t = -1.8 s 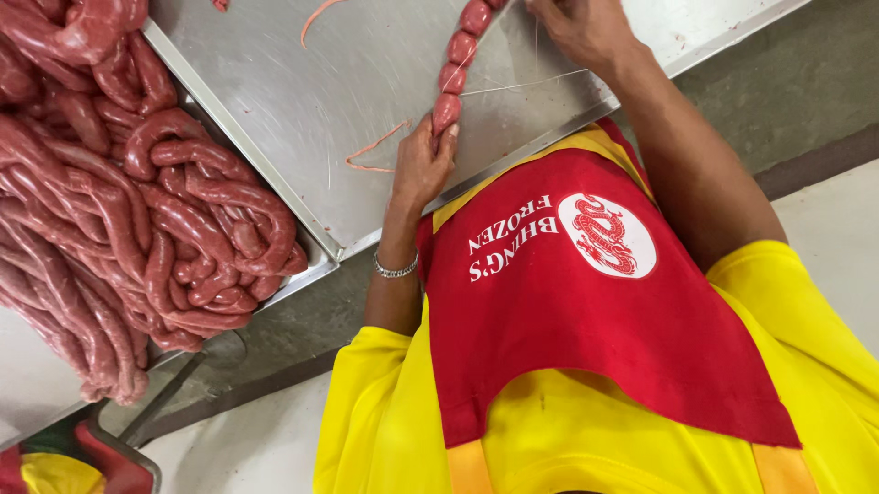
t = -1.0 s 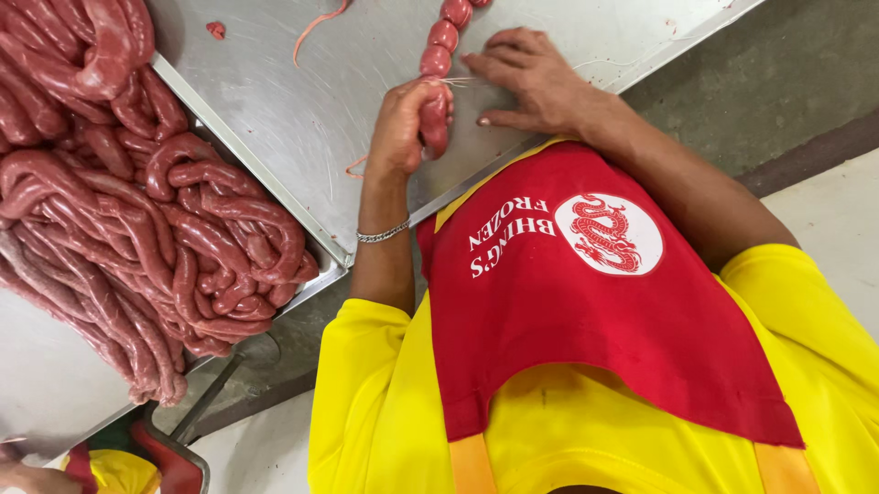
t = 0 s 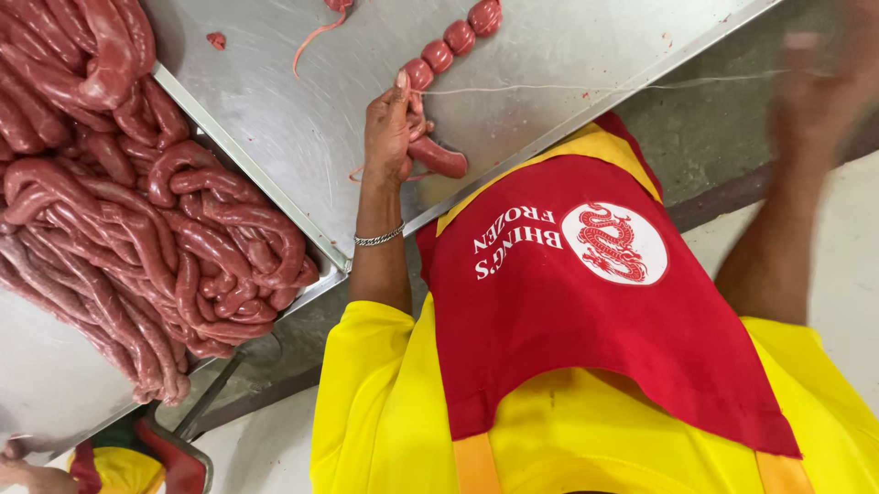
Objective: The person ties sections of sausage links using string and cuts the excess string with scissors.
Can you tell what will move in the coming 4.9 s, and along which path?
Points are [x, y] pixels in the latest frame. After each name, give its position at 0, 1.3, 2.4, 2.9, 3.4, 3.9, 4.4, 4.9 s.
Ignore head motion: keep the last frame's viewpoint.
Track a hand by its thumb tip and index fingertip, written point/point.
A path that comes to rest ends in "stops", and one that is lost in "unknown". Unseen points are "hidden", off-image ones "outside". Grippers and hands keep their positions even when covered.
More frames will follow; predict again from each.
long chain of tied sausage links: [463, 37] outside outside outside outside outside [418, 6] [419, 22]
pair of small sausage links: hidden hidden hidden hidden outside [355, 77] [358, 84] [362, 83]
thin white string: [591, 89] [586, 137] [485, 84] [483, 92] [492, 89] [394, 94] [393, 107] [400, 102]
left hand: [402, 74]/[416, 107] [394, 77]/[400, 89] [392, 79]/[413, 78] [390, 74]/[416, 85] [403, 86]/[426, 87] [390, 92]/[408, 112] [390, 104]/[398, 121] [390, 103]/[398, 112]

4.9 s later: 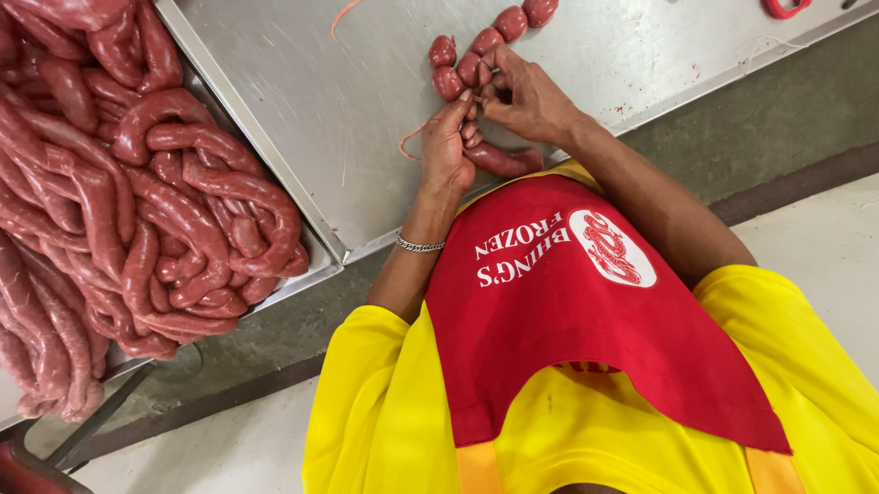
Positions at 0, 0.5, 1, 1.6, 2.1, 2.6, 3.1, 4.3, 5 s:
long chain of tied sausage links: [522, 18] [522, 18] [522, 24] [540, 10] [545, 8] outside [560, 28] [570, 4] [563, 22]
pair of small sausage links: [445, 67] [445, 68] [444, 64] [441, 61] [451, 63] [462, 60] [454, 59] [456, 70] [449, 67]
thin white string: [479, 93] [481, 96] [485, 97] [713, 82] [576, 60] [701, 49] [625, 131] [707, 35] [716, 97]
right hand: [487, 101]/[491, 84] [489, 102]/[490, 81] [510, 100]/[515, 58] outside [616, 7]/outside [512, 116]/[453, 91] [725, 153]/[722, 147] [505, 77]/[460, 5] [725, 116]/[744, 97]

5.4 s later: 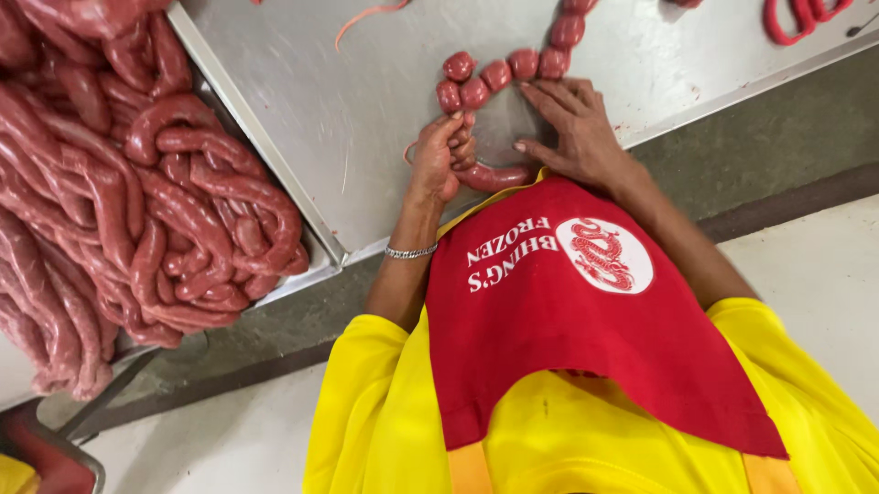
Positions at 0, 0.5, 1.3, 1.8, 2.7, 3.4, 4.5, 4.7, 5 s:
long chain of tied sausage links: [556, 60] [551, 50] [566, 33] [565, 41] [562, 56] [555, 70] [523, 17] [530, 20] [536, 22]
untied sausage end piece: [490, 177] [493, 176] [492, 177] [490, 179] [485, 168] [495, 164] [453, 142] [466, 142] [474, 148]
pair of small sausage links: [453, 81] [444, 75] [449, 81] [452, 85] [437, 60] [435, 62] [388, 57] [412, 56] [435, 60]
red-handled scissors: [803, 14] [803, 14] [803, 14] [803, 14] [803, 14] [803, 14] [764, 59] [615, 148] [576, 138]
thin white string: [494, 117] [665, 133] [599, 104] [728, 94] [654, 178] [670, 207] [530, 136] [515, 137] [504, 145]
left hand: [457, 112]/[467, 124] [455, 108]/[465, 120] [456, 114]/[464, 126] [464, 120]/[470, 131] [447, 102]/[452, 115] [460, 84]/[485, 84] [417, 112]/[437, 108] [441, 119]/[455, 111] [455, 122]/[476, 114]
right hand: [524, 147]/[527, 98] [739, 151]/[727, 142] [726, 51]/outside [487, 115]/[436, 46] [765, 238]/[747, 230] [776, 252]/[760, 258] [717, 97]/[725, 84] [590, 193]/[582, 160] [540, 186]/[551, 160]

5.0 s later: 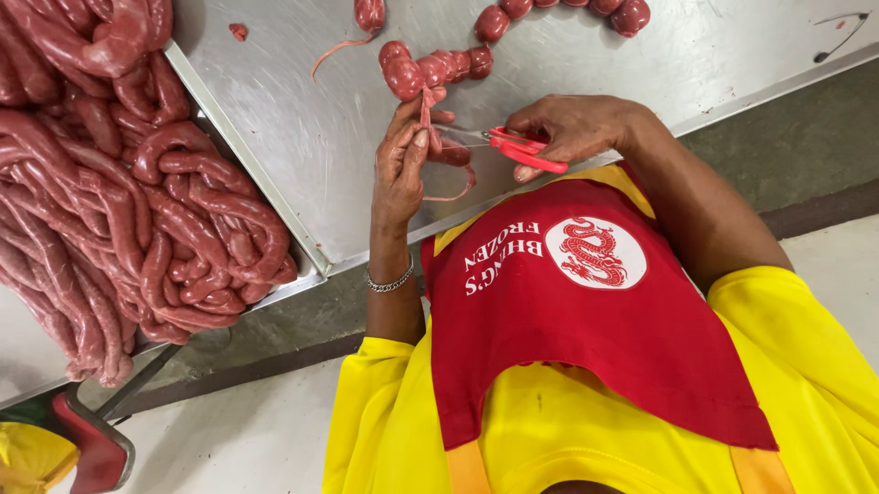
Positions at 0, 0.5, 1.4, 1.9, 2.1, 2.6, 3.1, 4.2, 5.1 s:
long chain of tied sausage links: [492, 25] [517, 40] [489, 96] outside outside stops
untied sausage end piece: [445, 152] [453, 158] [356, 225] [419, 196] [424, 191] [426, 176] [345, 214] [432, 149] [476, 126]
pair of small sausage links: [400, 70] [419, 50] [427, 29] hidden hidden hidden hidden hidden hidden
red-handled scissors: [505, 143] [539, 143] [713, 85] stops
thin white string: [474, 147] [475, 149] [462, 215] [511, 202] [515, 202] [488, 192] [461, 185] [569, 118] [495, 140]
left hand: [423, 129]/[445, 119] [427, 133]/[440, 151] [295, 226]/[309, 225] [450, 183]/[460, 194] [460, 169]/[465, 178] [438, 144]/[451, 154] [296, 208]/[312, 221] [461, 117]/[467, 137] [507, 115]/[500, 103]
right hand: [517, 185]/[534, 157] [518, 174]/[531, 153] [497, 96]/[488, 83] unknown

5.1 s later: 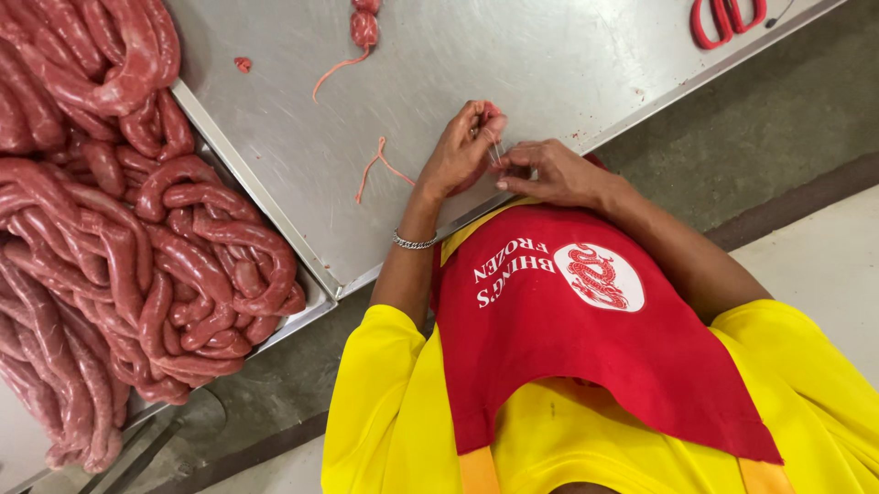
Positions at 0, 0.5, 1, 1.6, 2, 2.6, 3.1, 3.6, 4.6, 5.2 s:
untied sausage end piece: [478, 140] [482, 153] [474, 152] [468, 161] [487, 142] [490, 157] [496, 159] [499, 156] [477, 157] [471, 165]
thin white string: [497, 151] [501, 133] [549, 113] [586, 107] [517, 118] [526, 134] [535, 158] [513, 118] [492, 137] [542, 113]
left hand: [506, 126]/[499, 117] [496, 142]/[484, 98] [483, 131]/[496, 131] [461, 120]/[472, 124] [514, 134]/[514, 120] [500, 140]/[511, 133] [497, 122]/[507, 127] [503, 127]/[513, 116] [490, 124]/[480, 89] [459, 128]/[468, 127]
right hand: [501, 183]/[490, 166] [500, 119]/[498, 126] [590, 80]/[580, 78] [648, 112]/[646, 111] [513, 131]/[506, 119] [535, 125]/[538, 130] [560, 173]/[564, 170] [512, 126]/[511, 119] [503, 179]/[486, 152] [630, 90]/[643, 91]

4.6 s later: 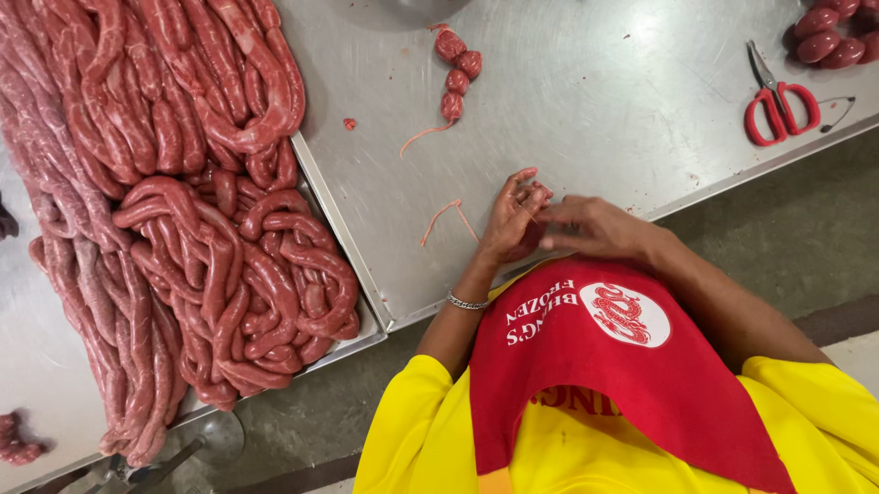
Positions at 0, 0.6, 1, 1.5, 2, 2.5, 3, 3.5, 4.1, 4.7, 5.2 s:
untied sausage end piece: [529, 226] [522, 234] [536, 225] [541, 231] [530, 228] [522, 222] [502, 185] [463, 193] [464, 180] [463, 176] [480, 177]
thin white string: [544, 210] [591, 196] [547, 207] [567, 215] [600, 196] [616, 190] [581, 177] [561, 180] [560, 182] [556, 175] [572, 180]
left hand: [543, 199]/[537, 171] [515, 201]/[523, 201] [561, 220]/[559, 206] [551, 220]/[561, 204] [530, 199]/[540, 205] [533, 245]/[512, 216] [497, 176]/[510, 171] [451, 188]/[467, 182] [447, 188]/[477, 191] [430, 182]/[478, 179] [460, 147]/[496, 166]
right hand: [550, 245]/[538, 221] [672, 184]/[685, 187] [552, 204]/[544, 197] [562, 202]/[560, 200] [663, 191]/[681, 197] [712, 186]/[736, 163] [533, 245]/[520, 191] [509, 241]/[498, 221] [511, 226]/[511, 231] [544, 238]/[547, 236] [581, 245]/[569, 238]

